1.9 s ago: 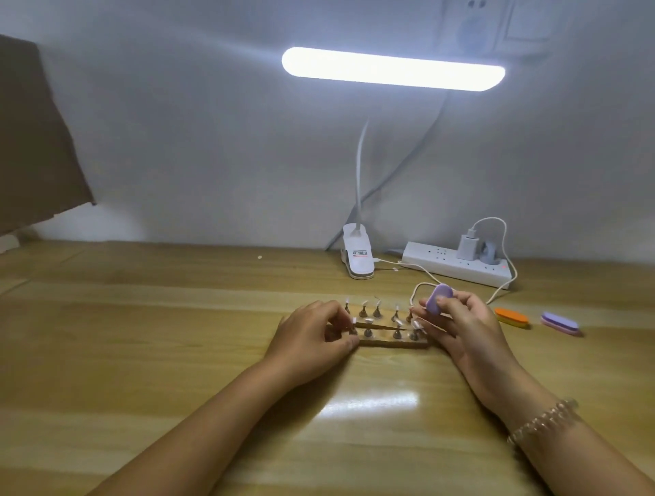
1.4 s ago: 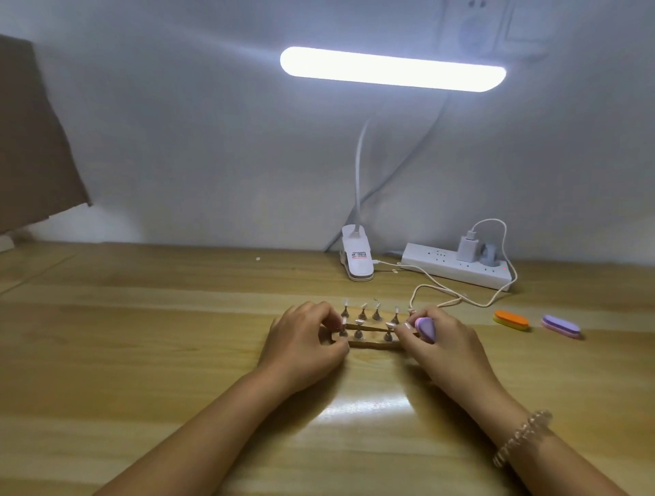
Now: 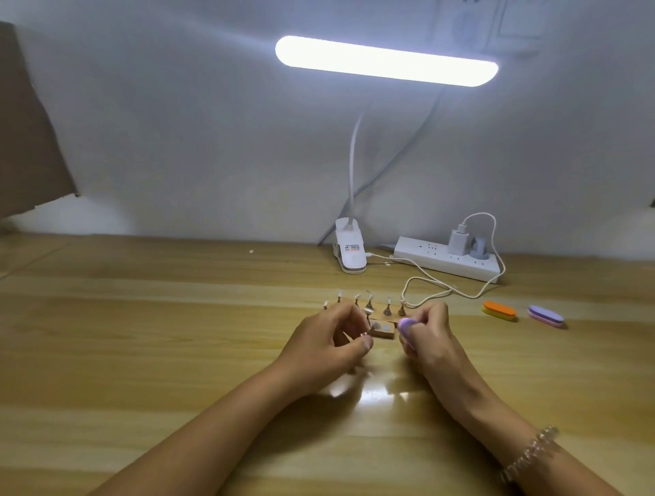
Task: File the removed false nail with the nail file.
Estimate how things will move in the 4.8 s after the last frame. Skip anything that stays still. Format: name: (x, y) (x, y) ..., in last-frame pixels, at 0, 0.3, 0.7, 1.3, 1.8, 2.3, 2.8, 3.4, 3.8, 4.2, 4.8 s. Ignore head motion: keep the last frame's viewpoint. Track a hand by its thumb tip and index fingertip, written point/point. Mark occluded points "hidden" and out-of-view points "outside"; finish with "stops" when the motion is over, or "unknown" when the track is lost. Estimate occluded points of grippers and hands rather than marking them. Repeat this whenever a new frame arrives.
pink and purple nail file block: (407, 326) (390, 332) (383, 329) (388, 329) (381, 337) (382, 332) (375, 339) (378, 334) (384, 325) (378, 330) (385, 325)
left hand: (368, 339)/(365, 335) (369, 344)/(373, 341) (366, 333)/(375, 339) (371, 337)/(379, 345) (368, 335)/(376, 344) (365, 330)/(374, 338) (365, 335)/(375, 343) (369, 334)/(375, 347) (372, 332)/(380, 345) (368, 330)/(376, 336) (369, 331)/(378, 344)
right hand: (397, 315)/(411, 326) (377, 339)/(394, 327) (371, 349)/(381, 319) (373, 341)/(397, 334) (366, 349)/(395, 339) (372, 345)/(386, 331) (362, 356)/(377, 336) (366, 346)/(381, 335) (377, 340)/(381, 327) (367, 346)/(381, 323) (378, 331)/(387, 330)

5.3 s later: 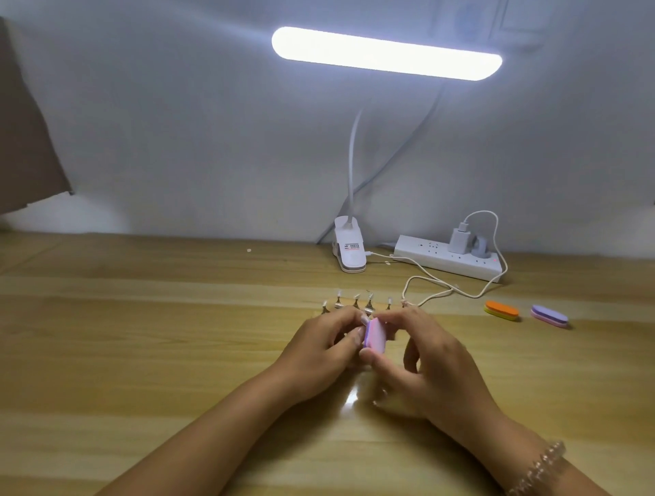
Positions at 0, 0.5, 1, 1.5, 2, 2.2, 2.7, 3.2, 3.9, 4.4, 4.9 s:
pink and purple nail file block: (374, 336) (398, 314) (381, 333) (372, 341) (373, 344) (408, 307) (386, 331) (376, 341) (371, 340) (389, 325) (378, 326)
small translucent false nail: (363, 321) (369, 322) (370, 325) (372, 327) (375, 329) (376, 330) (372, 325) hidden hidden (375, 332) hidden
left hand: (359, 328)/(372, 336) (362, 329)/(373, 335) (365, 330)/(377, 334) (369, 337)/(383, 339) (369, 337)/(381, 341) (372, 333)/(383, 341) (364, 324)/(377, 337) (368, 334)/(377, 348) (369, 334)/(377, 347) (369, 336)/(381, 342) (368, 335)/(387, 333)
right hand: (363, 353)/(375, 325) (395, 326)/(397, 310) (372, 349)/(380, 329) (359, 359)/(378, 338) (359, 358)/(382, 343) (400, 313)/(407, 307) (372, 351)/(378, 322) (363, 358)/(383, 336) (354, 359)/(376, 338) (374, 339)/(385, 323) (374, 340)/(367, 304)

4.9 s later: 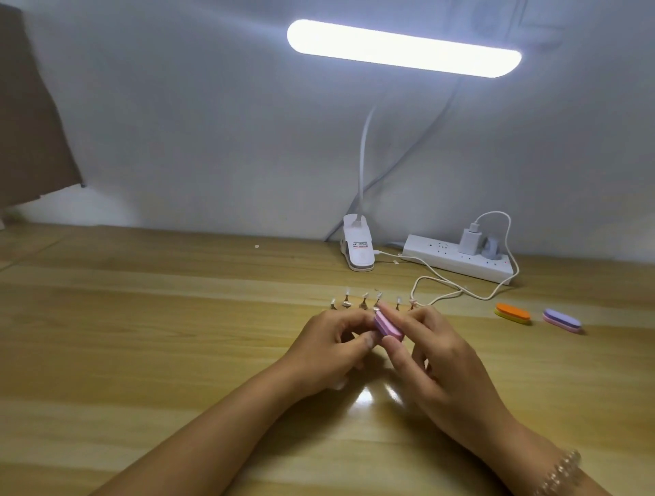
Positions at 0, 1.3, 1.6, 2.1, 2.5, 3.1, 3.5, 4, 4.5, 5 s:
pink and purple nail file block: (388, 325) (391, 347) (392, 331) (385, 334) (388, 334) (392, 332) (392, 329) (384, 337) (394, 325) (395, 325)
left hand: (377, 334)/(396, 332) (374, 327)/(385, 327) (376, 336)/(388, 332) (377, 340)/(386, 336) (376, 336)/(376, 331) (374, 333)/(375, 332) (372, 335)/(376, 335) (375, 338)/(389, 335) (380, 338)/(388, 339) (382, 339)/(390, 347)
right hand: (384, 340)/(377, 303) (380, 363)/(385, 330) (380, 343)/(388, 322) (374, 348)/(376, 315) (377, 357)/(384, 321) (376, 358)/(392, 325) (378, 352)/(394, 326) (372, 351)/(383, 333) (381, 344)/(381, 310) (392, 332)/(381, 299)

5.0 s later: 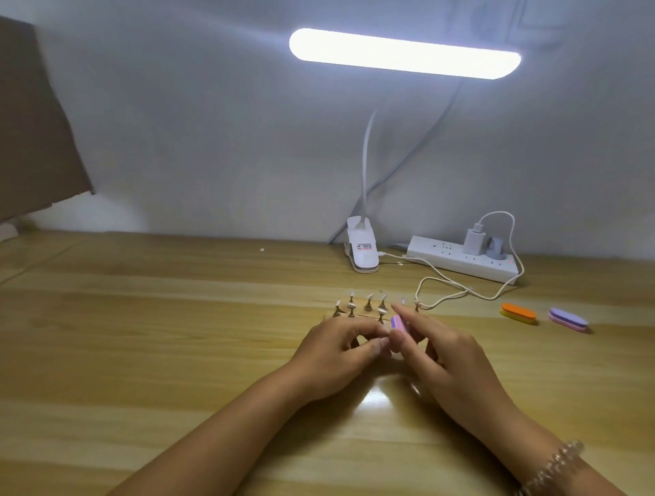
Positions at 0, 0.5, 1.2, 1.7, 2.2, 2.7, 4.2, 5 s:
pink and purple nail file block: (399, 325) (395, 330) (414, 322) (398, 331) (401, 330) (390, 339) (404, 323) (392, 332)
left hand: (387, 340)/(395, 348) (377, 333)/(394, 339) (380, 334)/(392, 342) (379, 335)/(393, 344) (375, 334)/(389, 340) (378, 337)/(394, 339) (388, 340)/(397, 351) (377, 338)/(395, 338)
right hand: (396, 333)/(385, 300) (384, 349)/(385, 300) (399, 340)/(406, 306) (383, 357)/(385, 314) (386, 354)/(392, 316) (380, 363)/(383, 322) (398, 338)/(397, 307) (380, 351)/(386, 319)

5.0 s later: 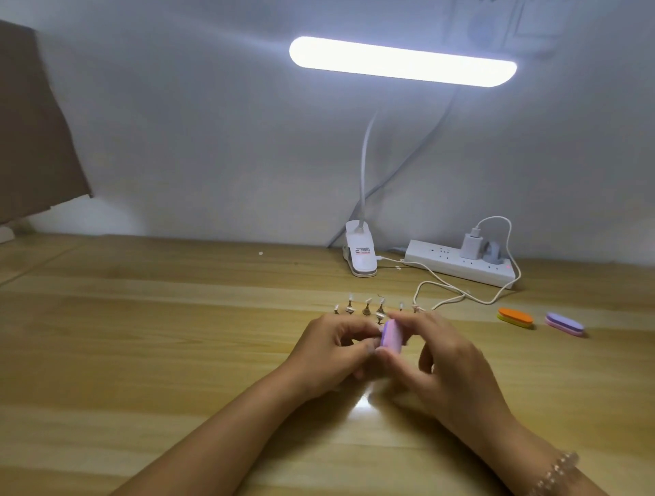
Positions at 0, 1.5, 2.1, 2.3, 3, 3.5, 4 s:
pink and purple nail file block: (391, 336) (392, 341) (401, 333) (398, 338) (399, 344) (389, 341) (403, 331)
small translucent false nail: hidden (379, 344) (383, 343) (385, 338) (388, 333) stops
right hand: (379, 356)/(384, 323) (379, 361)/(394, 334) (382, 349)/(399, 329) (381, 355)/(402, 335) (381, 357)/(401, 340) (371, 356)/(388, 332) (385, 349)/(400, 323)

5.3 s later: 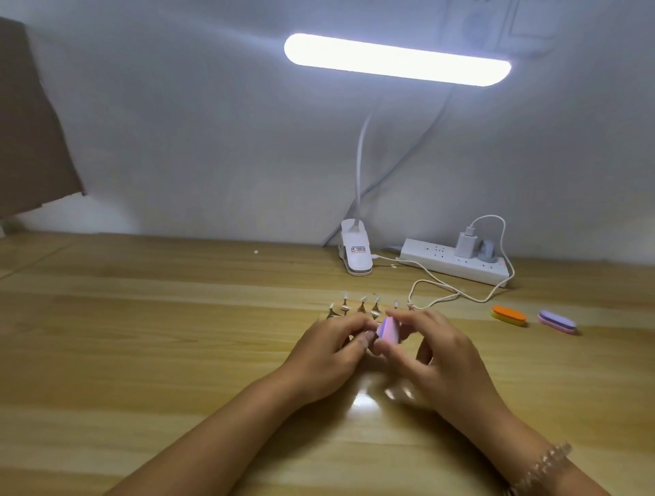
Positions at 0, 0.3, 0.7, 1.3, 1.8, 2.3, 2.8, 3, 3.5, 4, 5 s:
pink and purple nail file block: (388, 331) (388, 330) (391, 329) (396, 329) (386, 342) (383, 345) (399, 320) (394, 329) (381, 342) (380, 346) (396, 327)
left hand: (365, 332)/(380, 335) (371, 327)/(380, 335) (376, 332)/(382, 342) (377, 334)/(385, 344) (373, 333)/(390, 334) (371, 336)/(388, 339) (369, 328)/(373, 336) (381, 337)/(384, 345) (374, 340)/(380, 340) (378, 348)/(387, 346) (381, 344)/(382, 342)
right hand: (376, 346)/(381, 316) (376, 352)/(380, 314) (379, 344)/(386, 316) (377, 350)/(394, 321) (372, 364)/(381, 328) (369, 366)/(379, 333) (386, 339)/(391, 306) (387, 341)/(384, 311) (369, 353)/(373, 326) (367, 357)/(370, 329) (385, 334)/(386, 315)

